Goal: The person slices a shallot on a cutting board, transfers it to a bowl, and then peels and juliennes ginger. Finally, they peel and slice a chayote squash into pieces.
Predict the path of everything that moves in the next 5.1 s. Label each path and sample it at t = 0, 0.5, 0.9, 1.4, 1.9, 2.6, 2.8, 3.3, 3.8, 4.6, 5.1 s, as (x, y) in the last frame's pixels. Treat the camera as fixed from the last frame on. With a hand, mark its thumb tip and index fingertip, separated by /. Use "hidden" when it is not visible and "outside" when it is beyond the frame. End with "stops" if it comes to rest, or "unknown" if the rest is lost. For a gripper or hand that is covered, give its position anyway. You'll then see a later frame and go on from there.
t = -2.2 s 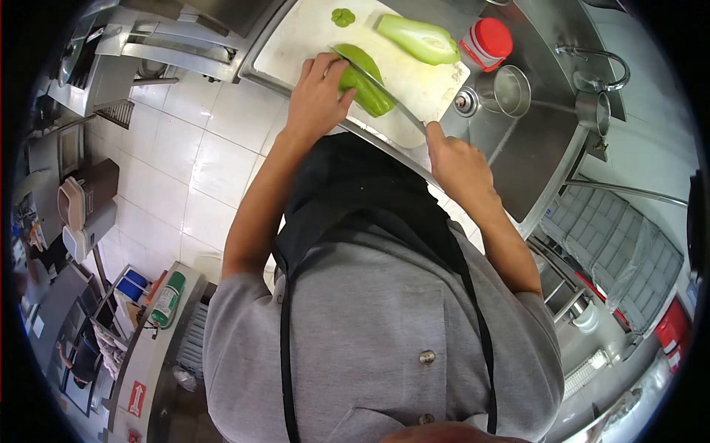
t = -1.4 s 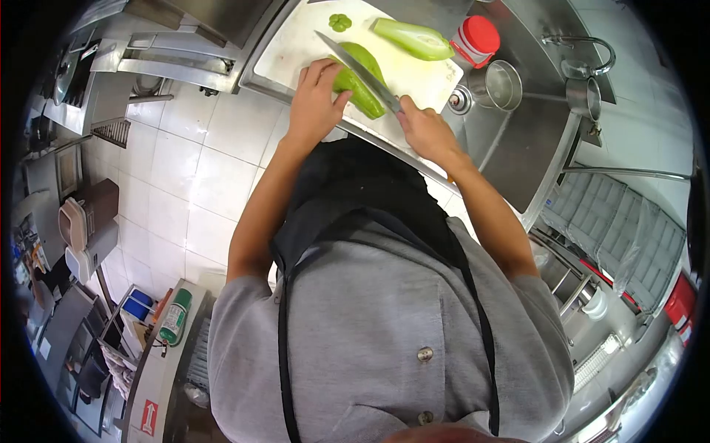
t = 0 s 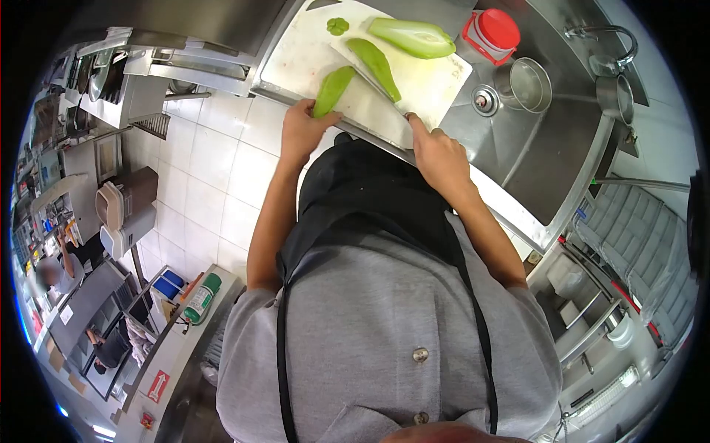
large knife with orange handle: (390, 101) (398, 129) (393, 121) (383, 109) (386, 104) (390, 122) (389, 119) (383, 118) (359, 96) (390, 126) (380, 114)
green chayote quarter: (332, 91) (325, 94) (328, 95) (328, 97) (327, 94) (314, 77) (316, 76) (313, 78) (312, 82) (315, 84) (318, 81)
left hand: (337, 115)/(325, 104) (315, 96)/(322, 102) (317, 100)/(325, 105) (319, 103)/(328, 106) (314, 105)/(326, 97) (311, 85)/(311, 86) (311, 87)/(313, 87) (308, 89)/(311, 93) (307, 93)/(310, 97) (316, 96)/(307, 89) (319, 93)/(314, 82)
right hand: (417, 139)/(412, 118) (450, 170)/(422, 141) (439, 154)/(414, 127) (418, 139)/(397, 112) (414, 138)/(401, 113) (433, 163)/(405, 130) (433, 159)/(405, 125) (426, 156)/(399, 124) (394, 128)/(368, 94) (426, 169)/(406, 135) (419, 151)/(397, 118)

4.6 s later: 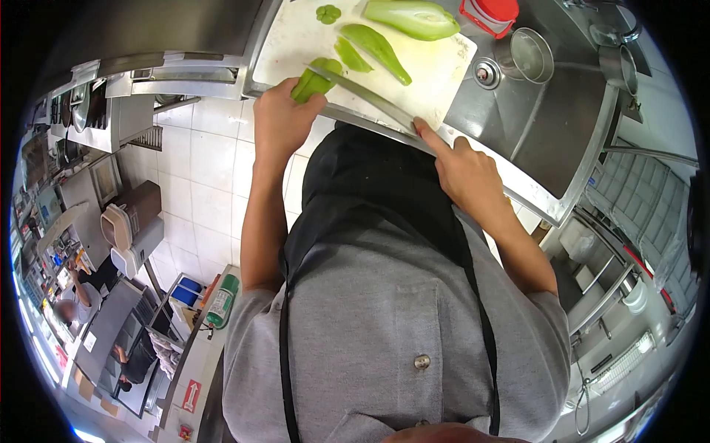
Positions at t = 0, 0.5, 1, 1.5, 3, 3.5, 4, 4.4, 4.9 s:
large knife with orange handle: (402, 117) (389, 105) (365, 80) (384, 107) (395, 95) (398, 95) (398, 109) (394, 104) (390, 89)
green chayote quarter: (315, 81) (318, 76) (316, 82) (318, 96) (327, 62) (316, 54) (308, 70) stops
left hand: (318, 94)/(307, 87) (321, 91)/(313, 78) (319, 95)/(308, 88) (313, 116)/(308, 94) (331, 42)/(297, 26) (329, 75)/(314, 63) (318, 83)/(305, 73) (316, 87)/(307, 78) (321, 87)/(309, 85)
right hand: (443, 159)/(419, 126) (434, 141)/(408, 109) (402, 111)/(378, 82) (424, 148)/(403, 115) (414, 122)/(405, 103) (415, 125)/(409, 102) (446, 147)/(418, 115) (441, 141)/(412, 110) (427, 123)/(404, 93)

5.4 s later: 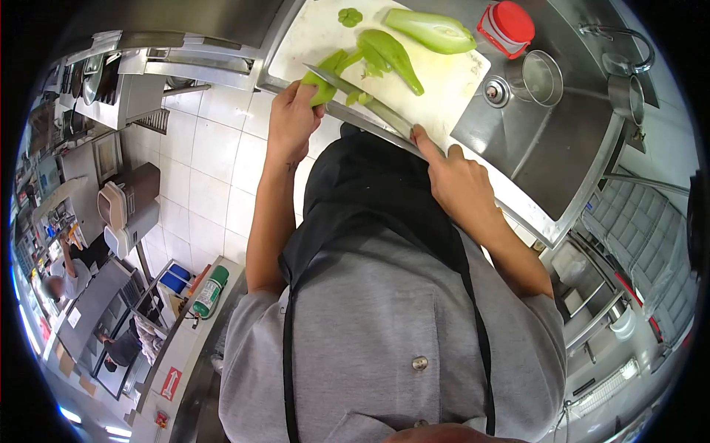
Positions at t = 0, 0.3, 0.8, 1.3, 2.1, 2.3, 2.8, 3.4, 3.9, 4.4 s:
large knife with orange handle: (397, 123) (401, 125) (396, 129) (400, 131) (406, 107) (399, 122) (412, 138) (400, 109) (391, 87) (402, 121)
green chayote quarter: (321, 82) (325, 80) (323, 85) (328, 85) (328, 88) (332, 90) (336, 88) (337, 93) (336, 91) (329, 94)
right hand: (438, 165)/(418, 132) (443, 166)/(421, 132) (442, 169)/(416, 135) (442, 173)/(418, 140) (427, 136)/(412, 109) (443, 164)/(422, 132) (461, 178)/(437, 144) (440, 145)/(415, 110) (423, 117)/(403, 89) (445, 166)/(423, 131)

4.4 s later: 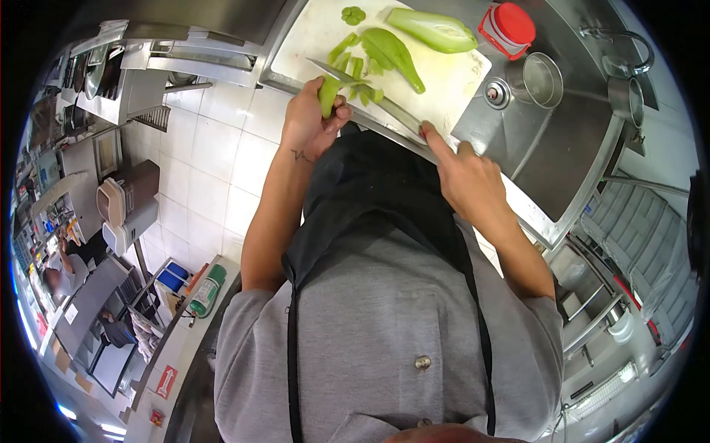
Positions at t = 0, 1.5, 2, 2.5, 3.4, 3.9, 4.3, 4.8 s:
large knife with orange handle: (404, 117) (415, 131) (410, 106) (416, 113) (419, 115) (425, 116) (422, 105) (441, 99)
green chayote quarter: (331, 90) (332, 91) (333, 91) (325, 84) (332, 59) outside outside outside
left hand: (320, 80)/(338, 85) (320, 88)/(339, 87) (320, 82)/(337, 88) (327, 92)/(318, 82) (327, 76)/(320, 69) outside outside (370, 52)/(377, 35)
right hand: (445, 163)/(424, 127) (462, 172)/(438, 138) (451, 142)/(425, 111) (436, 145)/(422, 130) (439, 143)/(433, 135) (440, 137)/(435, 125) (443, 136)/(437, 119) (472, 136)/(458, 102)

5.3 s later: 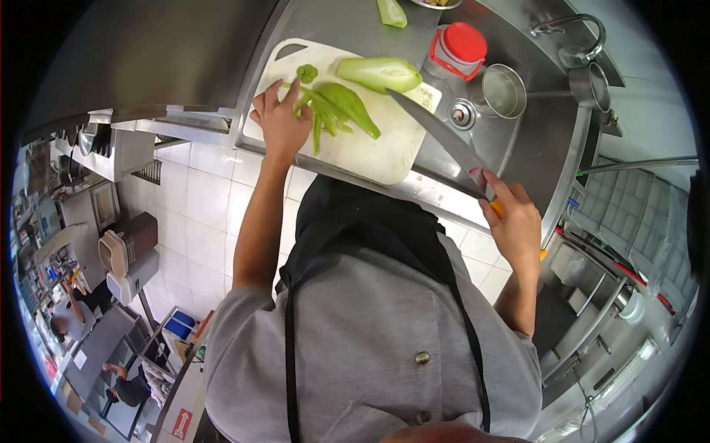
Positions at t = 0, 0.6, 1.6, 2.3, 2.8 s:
large knife with orange handle: (464, 154) (471, 152) (377, 155) (353, 170) (356, 151)
green chayote quarter: (351, 106) (347, 96) (267, 134) (280, 130) (279, 136)
left hand: (304, 106)/(300, 87) (365, 121)/(379, 113) (273, 154)/(252, 137) (282, 149)/(264, 137) (281, 148)/(268, 139)
right hand: (484, 204)/(487, 174) (482, 197)/(488, 171) (397, 182)/(388, 160) (392, 200)/(370, 176) (394, 181)/(369, 154)

